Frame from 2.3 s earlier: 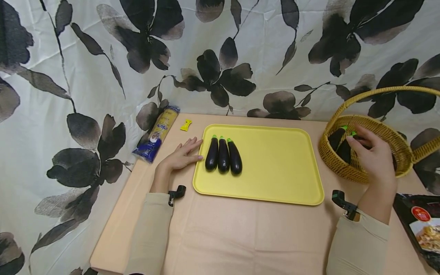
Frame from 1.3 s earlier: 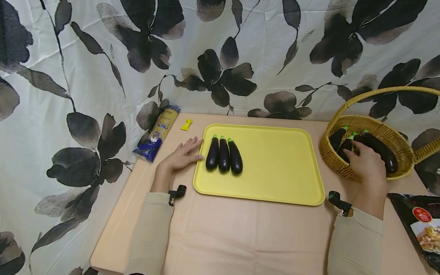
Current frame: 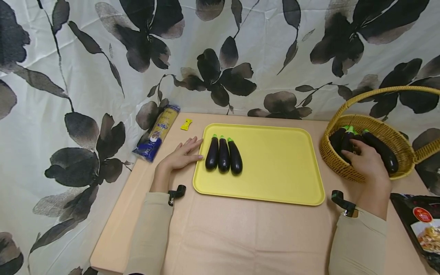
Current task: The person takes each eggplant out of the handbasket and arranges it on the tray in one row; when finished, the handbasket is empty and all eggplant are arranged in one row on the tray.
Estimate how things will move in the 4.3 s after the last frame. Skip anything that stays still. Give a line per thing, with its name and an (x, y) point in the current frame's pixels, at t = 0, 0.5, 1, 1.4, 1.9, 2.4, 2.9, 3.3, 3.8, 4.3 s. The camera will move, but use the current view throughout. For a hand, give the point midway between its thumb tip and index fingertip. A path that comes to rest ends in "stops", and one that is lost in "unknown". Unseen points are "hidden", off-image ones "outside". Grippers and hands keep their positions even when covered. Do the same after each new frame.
dark eggplant with green stem: (348, 145) (347, 144) (358, 139) (367, 133) (373, 129) (332, 128) (296, 132) (285, 135) (268, 141) (254, 152)
right hand: (350, 142) (351, 141) (361, 133) (363, 132) (376, 130) (332, 131) (294, 133) (281, 136) (264, 142) (250, 152)

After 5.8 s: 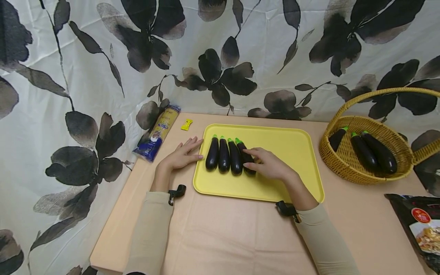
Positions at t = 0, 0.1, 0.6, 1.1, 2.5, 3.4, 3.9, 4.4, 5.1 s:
dark eggplant with green stem: (364, 152) (364, 152) (364, 152) (364, 152) (364, 152) (353, 149) (348, 146) stops
right hand: (243, 157) (245, 155) (272, 135) (310, 124) (367, 134) (375, 142) (365, 147) stops

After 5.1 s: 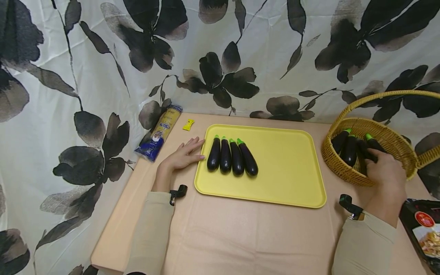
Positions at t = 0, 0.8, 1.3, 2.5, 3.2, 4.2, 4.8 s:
purple eggplant with grey tip: (365, 152) (374, 144) (372, 139) (362, 142) (323, 133) (269, 154) (261, 160)
right hand: (370, 153) (377, 141) (374, 138) (360, 144) (323, 136) (265, 154) (260, 159)

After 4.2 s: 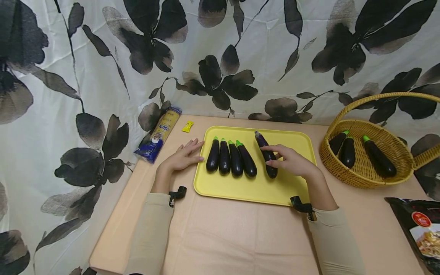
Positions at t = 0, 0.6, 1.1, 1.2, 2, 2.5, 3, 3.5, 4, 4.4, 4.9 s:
purple eggplant with grey tip: (267, 155) (259, 162) stops
right hand: (264, 155) (258, 160) (257, 160) (257, 160) (267, 152) (323, 132) (355, 135) (356, 139) (355, 141) (352, 144) (349, 147)

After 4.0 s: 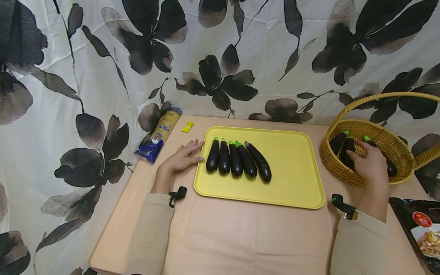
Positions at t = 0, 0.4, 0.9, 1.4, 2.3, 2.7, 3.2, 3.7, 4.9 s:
dark eggplant with green stem: (348, 152) (348, 152) (347, 151) (346, 152) (371, 135) (374, 134) (369, 133) (353, 129) (292, 141)
right hand: (356, 143) (352, 146) (350, 149) (349, 150) (371, 131) (369, 131) (363, 134) (348, 132) (289, 144)

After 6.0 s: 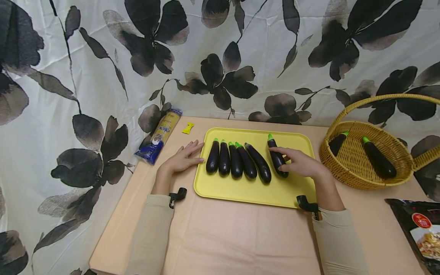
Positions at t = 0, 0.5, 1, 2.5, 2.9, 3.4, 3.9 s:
right hand: (274, 158) (271, 160) (270, 162) (313, 137) (336, 139) (343, 138) (340, 140)

